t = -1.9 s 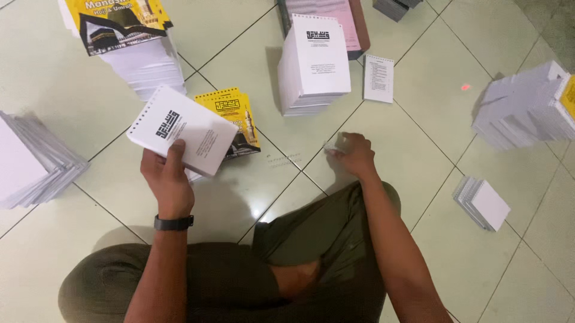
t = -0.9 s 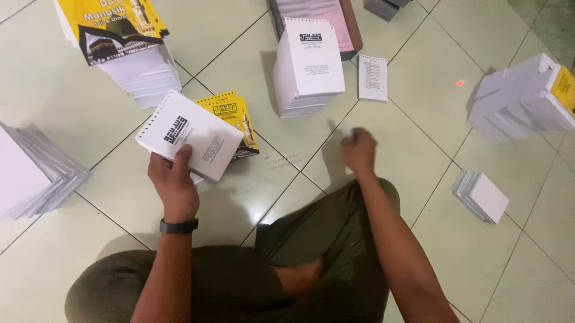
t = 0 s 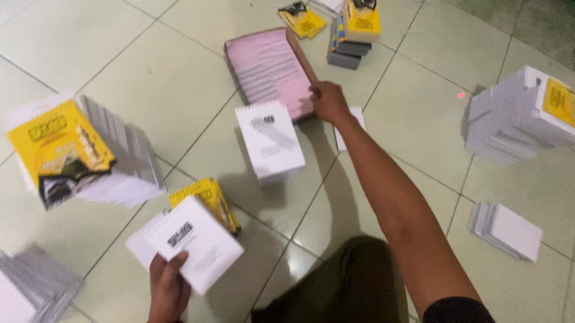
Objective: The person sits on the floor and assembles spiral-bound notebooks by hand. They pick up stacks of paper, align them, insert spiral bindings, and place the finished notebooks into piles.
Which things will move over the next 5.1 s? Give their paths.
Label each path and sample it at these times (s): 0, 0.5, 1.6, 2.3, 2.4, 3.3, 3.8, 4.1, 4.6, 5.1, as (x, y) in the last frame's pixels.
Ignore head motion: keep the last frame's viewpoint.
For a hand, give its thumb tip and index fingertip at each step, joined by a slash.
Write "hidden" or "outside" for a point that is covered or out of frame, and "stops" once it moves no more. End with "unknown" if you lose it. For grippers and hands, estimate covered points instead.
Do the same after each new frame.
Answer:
white punched page block with logo: (193, 244) (202, 237) (206, 237) (250, 260) (254, 269) (239, 300) (235, 284) stops
left hand: (187, 254)/(180, 231) (192, 248)/(188, 234) (197, 247)/(197, 227) (237, 293)/(229, 271) (237, 298)/(232, 274) (240, 301)/(207, 293) (248, 295)/(236, 282) (245, 293)/(240, 286) (248, 289)/(237, 280) (247, 285)/(237, 279)
right hand: (315, 95)/(309, 88) (298, 89)/(288, 58) (311, 196)/(323, 162) (268, 272)/(264, 247) (266, 275)/(259, 254) (243, 310)/(253, 293) (245, 286)/(254, 276) (250, 269)/(249, 271) (256, 262)/(252, 271) (257, 261)/(255, 269)

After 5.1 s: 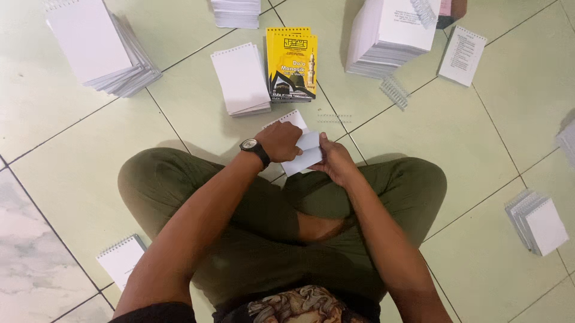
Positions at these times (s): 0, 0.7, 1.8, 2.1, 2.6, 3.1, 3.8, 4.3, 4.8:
right hand: (322, 131)/(310, 142) (321, 131)/(310, 142) (321, 131)/(311, 144) (320, 132)/(311, 143) (320, 132)/(312, 143) (320, 131)/(311, 143) (320, 132)/(311, 143) (320, 132)/(311, 144) (314, 143)/(309, 145)

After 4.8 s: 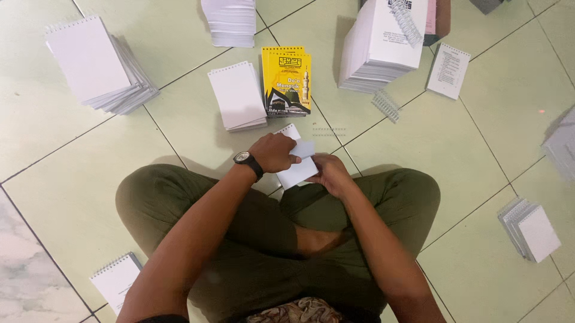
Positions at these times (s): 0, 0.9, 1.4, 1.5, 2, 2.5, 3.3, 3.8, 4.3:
right hand: (310, 156)/(305, 158) (299, 164)/(303, 158) (302, 165)/(305, 157) (302, 165)/(304, 158) (302, 165)/(304, 157) (300, 165)/(302, 158) (301, 162)/(303, 159) (313, 162)/(304, 157) (305, 161)/(306, 152)

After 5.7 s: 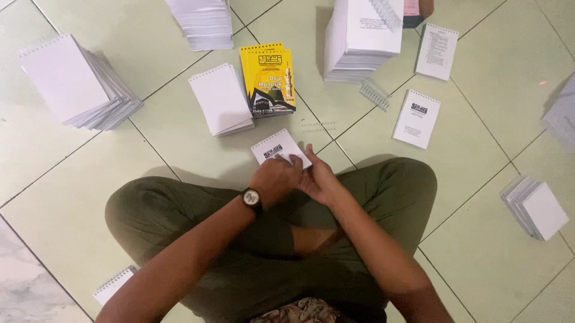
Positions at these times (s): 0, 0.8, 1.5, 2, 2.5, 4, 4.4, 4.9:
white punched page block with logo: (281, 156) (290, 161) stops
left hand: (291, 172)/(293, 155) (293, 157)/(285, 147) (294, 154)/(286, 151) (294, 151)/(285, 151) stops
right hand: (309, 141)/(286, 158) (319, 143)/(291, 150) (321, 145)/(296, 151) stops

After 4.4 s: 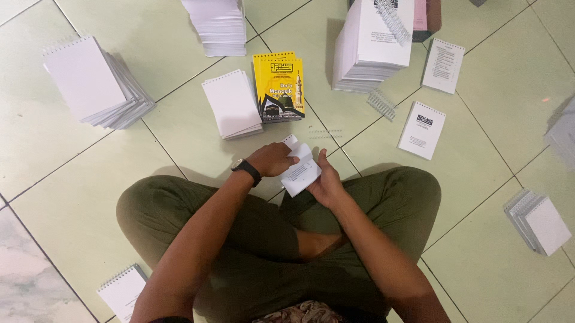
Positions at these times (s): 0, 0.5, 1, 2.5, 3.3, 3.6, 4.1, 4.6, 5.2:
white punched page block with logo: (297, 166) (297, 166) (297, 165) (308, 165) (309, 157) (318, 160) (314, 154) (265, 115) (210, 104)
left hand: (299, 152)/(290, 153) (299, 153)/(289, 155) (297, 164)/(294, 153) (305, 192)/(309, 177) (294, 157)/(297, 149) (294, 157)/(299, 152) (286, 155)/(290, 153) (257, 118)/(242, 96) (199, 99)/(196, 86)
right hand: (324, 151)/(301, 156) (326, 150)/(303, 156) (314, 159)/(304, 156) (314, 165)/(305, 160) (325, 166)/(341, 138) (335, 171)/(348, 154) (333, 164)/(335, 157) (301, 135)/(303, 131) (287, 102)/(303, 92)

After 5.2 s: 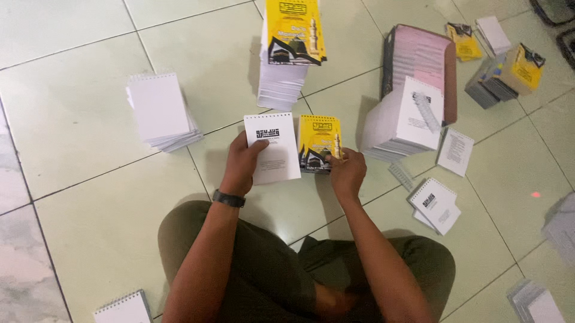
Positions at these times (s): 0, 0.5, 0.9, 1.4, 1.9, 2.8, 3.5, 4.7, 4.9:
white punched page block with logo: (272, 148) (270, 143) (277, 152) (228, 132) (224, 131) (339, 195) (331, 196) (329, 177) (325, 174)
yellow printed cover sheet: (320, 144) (333, 140) (293, 136) (226, 129) (222, 128) hidden hidden hidden hidden
blank white cover sheet: hidden hidden hidden (273, 146) (274, 146) (337, 200) (329, 202) (328, 178) (324, 175)
left hand: (266, 143)/(264, 132) (265, 136)/(262, 127) (274, 126)/(266, 128) (217, 117)/(213, 115) (210, 116)/(208, 113) (327, 196)/(326, 182) (322, 200)/(324, 191) (331, 170)/(325, 165) (329, 168)/(322, 150)
right hand: (328, 157)/(343, 151) (341, 148)/(349, 154) (303, 150)/(317, 161) (266, 160)/(289, 146) (282, 158)/(290, 161) (335, 206)/(341, 197) (337, 206)/(350, 188) (361, 198)/(362, 183) (355, 194)/(350, 191)

